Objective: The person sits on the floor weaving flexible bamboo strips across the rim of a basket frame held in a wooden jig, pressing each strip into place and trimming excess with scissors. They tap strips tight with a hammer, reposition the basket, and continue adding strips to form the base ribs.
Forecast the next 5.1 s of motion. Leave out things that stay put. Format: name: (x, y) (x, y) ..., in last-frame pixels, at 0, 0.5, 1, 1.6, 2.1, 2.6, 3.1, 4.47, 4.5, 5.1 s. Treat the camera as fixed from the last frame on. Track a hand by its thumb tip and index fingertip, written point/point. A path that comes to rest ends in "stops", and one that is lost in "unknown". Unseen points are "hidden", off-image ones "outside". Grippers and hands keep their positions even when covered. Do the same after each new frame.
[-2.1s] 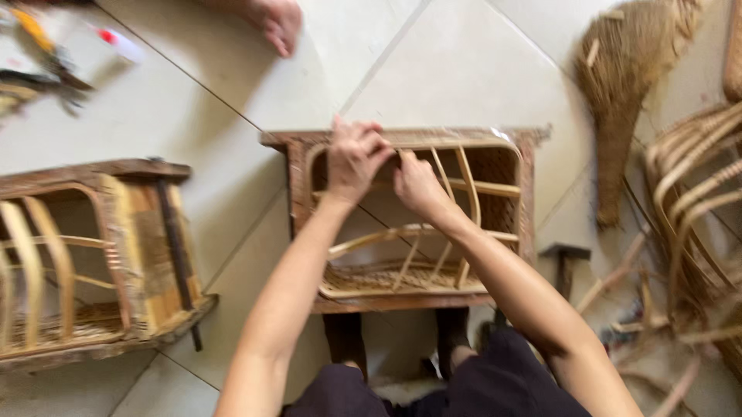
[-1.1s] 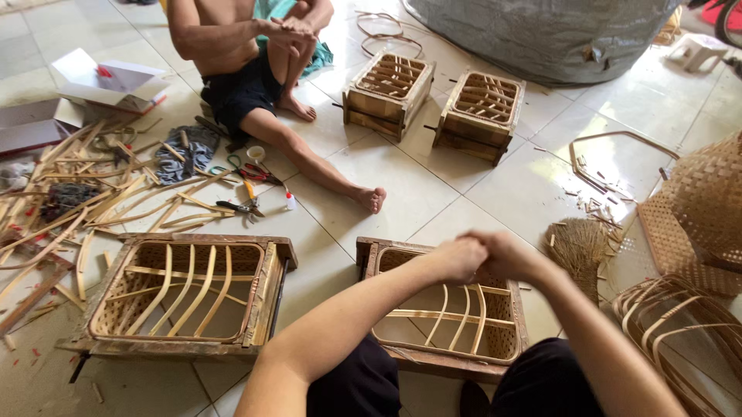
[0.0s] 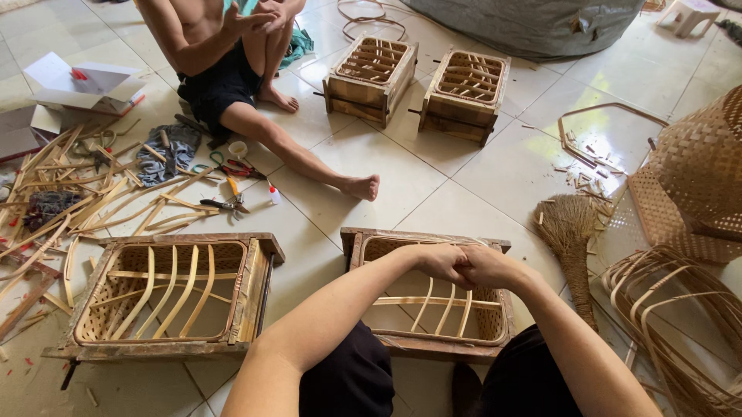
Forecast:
left hand: (467, 290)/(470, 283) (471, 296)/(474, 289) (458, 300)/(462, 291) (463, 298)/(461, 293) (465, 293)/(463, 287) (463, 294)/(461, 286) (462, 296)/(461, 290) (437, 284)/(448, 266) (441, 285)/(452, 267) (440, 321)/(458, 300)
right hand: (462, 272)/(461, 272) (461, 273)/(463, 269) (456, 285)/(449, 283) (463, 284)/(457, 272) (461, 276)/(457, 266) (461, 275)/(457, 267) (458, 279)/(457, 270) (478, 283)/(474, 271) (480, 283)/(475, 271) outside

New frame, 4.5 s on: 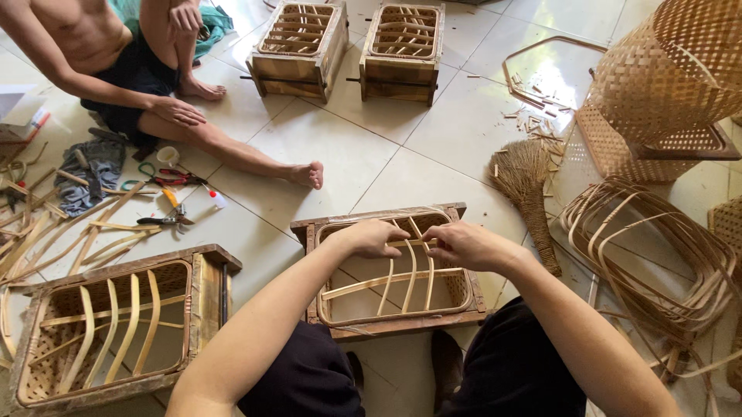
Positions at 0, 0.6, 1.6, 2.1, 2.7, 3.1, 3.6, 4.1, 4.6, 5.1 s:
hammer with wooden handle: hidden (552, 370) (448, 253) (344, 233) (350, 312) (378, 327) (510, 248) (517, 275) (505, 274) (505, 274)
short bamboo strip: hidden hidden (518, 312) (518, 312) (518, 312) (518, 312) (518, 312) (518, 312) (558, 353) (512, 219)
left hand: (397, 257)/(407, 236) (393, 297)/(411, 271) (332, 315)/(317, 296) (334, 314)/(316, 297) (296, 300)/(317, 300) (308, 297)/(308, 290) (344, 247)/(348, 237) (332, 254)/(333, 250) (326, 258)/(326, 249) (338, 247)/(337, 240)
right hand: (429, 249)/(424, 237) (513, 382)/(525, 366) (455, 279)/(454, 265) (363, 252)/(355, 229) (392, 326)/(371, 301) (421, 337)/(397, 311) (507, 267)/(520, 255) (514, 295)/(529, 281) (561, 349)/(574, 347) (521, 241)/(516, 241)

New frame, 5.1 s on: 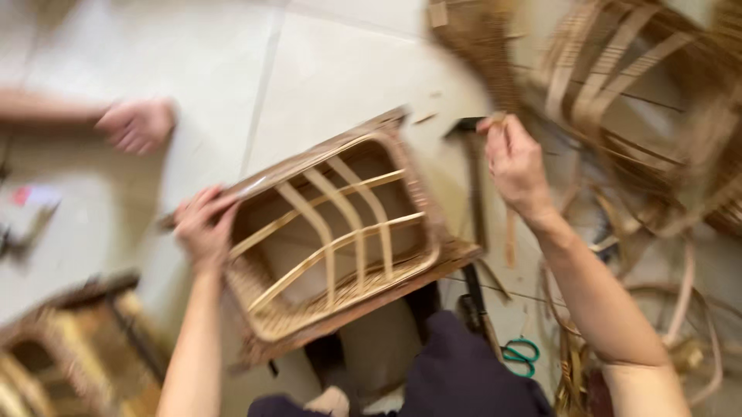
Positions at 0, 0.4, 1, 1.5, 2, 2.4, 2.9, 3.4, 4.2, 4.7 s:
short bamboo strip: (508, 197) (248, 251) (256, 254) (272, 249) (286, 247) (289, 246) (287, 247) (297, 245) stops
left hand: (237, 201)/(231, 194) (246, 191)/(241, 188) (250, 187)/(244, 184) (246, 184)/(240, 182) (245, 187)/(239, 184) (246, 188)/(241, 185) (246, 188)/(241, 185) (248, 189)/(241, 186) (215, 257)/(196, 241) (247, 195)/(243, 188)
right hand: (492, 130)/(484, 130) (264, 174)/(261, 183) (256, 185)/(263, 184) (251, 191)/(262, 187) (257, 194)/(264, 188) (255, 195)/(264, 189) (247, 199)/(250, 192) (252, 195)/(260, 193) (441, 141)/(441, 130) (336, 184)/(348, 182)

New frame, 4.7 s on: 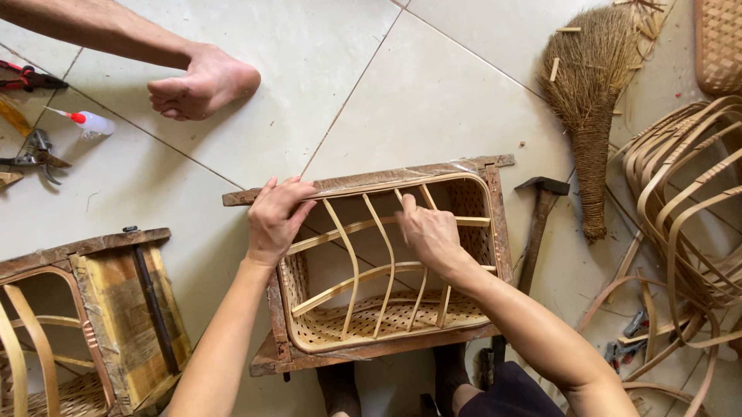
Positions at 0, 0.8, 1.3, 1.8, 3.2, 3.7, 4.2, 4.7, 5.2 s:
wide short bamboo strip: (446, 257) (446, 257) (446, 257) (449, 254) (590, 284) stops
short bamboo strip: (422, 261) (402, 269) (372, 280) (474, 259) (574, 295) stops
short bamboo strip: (392, 261) (393, 273) (374, 280) (479, 259) (558, 292) stops
short bamboo strip: (355, 266) (355, 266) (359, 274) (479, 260) (551, 304) stops
thin bamboo inner rim hoop: (380, 190) (380, 190) (380, 190) (380, 190) (374, 218) (375, 219) (376, 215) (358, 240) (372, 232)
left hand: (316, 200)/(315, 192) (317, 200)/(313, 197) (315, 204)/(312, 199) (316, 204)/(315, 200) (363, 209)/(360, 214) (366, 235)/(376, 210) (359, 229)/(373, 205) (338, 250)/(342, 231) (351, 244)/(359, 217)
right hand: (402, 212)/(412, 213) (377, 215)/(382, 224) (340, 236)/(351, 225) (439, 215)/(438, 214) (510, 333)/(511, 324) (487, 353)/(493, 350) (477, 360)/(486, 340) (518, 392)/(524, 386) outside

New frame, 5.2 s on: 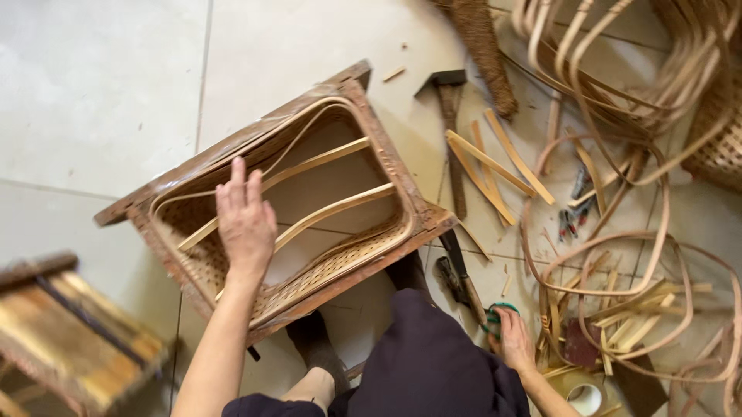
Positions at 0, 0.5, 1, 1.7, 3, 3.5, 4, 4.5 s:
green-handled scissors: (499, 316) (446, 249) (361, 139) (298, 122) (296, 128) (272, 142) (286, 131) (282, 130)
thin bamboo inner rim hoop: (255, 180) (262, 172) (266, 169) stops
left hand: (263, 203)/(254, 172) (267, 194)/(261, 163) (271, 195)/(262, 161) stops
right hand: (491, 334)/(495, 304) (491, 318)/(501, 308) (382, 151)/(381, 114) (322, 132)/(310, 100) (313, 129)/(307, 107) (297, 151)/(280, 120) (312, 143)/(294, 110) (304, 132)/(295, 111)

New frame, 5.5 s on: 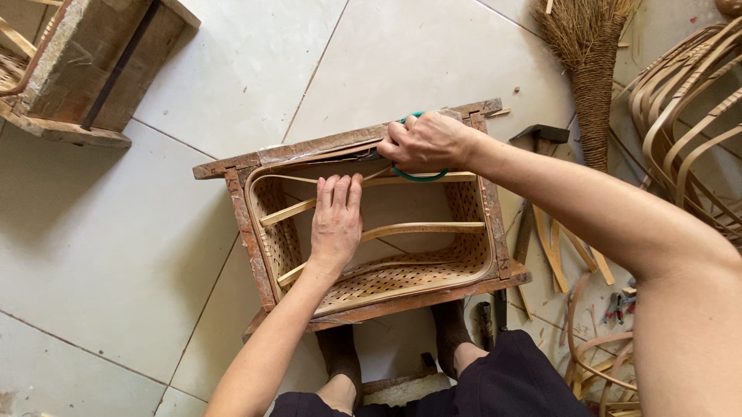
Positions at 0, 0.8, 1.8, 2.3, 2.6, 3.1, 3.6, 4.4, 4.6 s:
green-handled scissors: (385, 152) (382, 157) (378, 152) (368, 154) (369, 154) (348, 158) (364, 155) (349, 157) (348, 158)
left hand: (353, 206)/(355, 173) (364, 212)/(356, 182) (370, 217)/(355, 196) (371, 215)/(355, 201) (371, 213)/(356, 202) stops
right hand: (397, 151)/(399, 139) (393, 170)/(393, 138) (387, 146)/(390, 135) (380, 150)/(380, 138) (374, 141)/(379, 135) (352, 159)/(353, 135) (376, 162)/(373, 137) (355, 147)/(357, 140) (354, 149)/(363, 142)

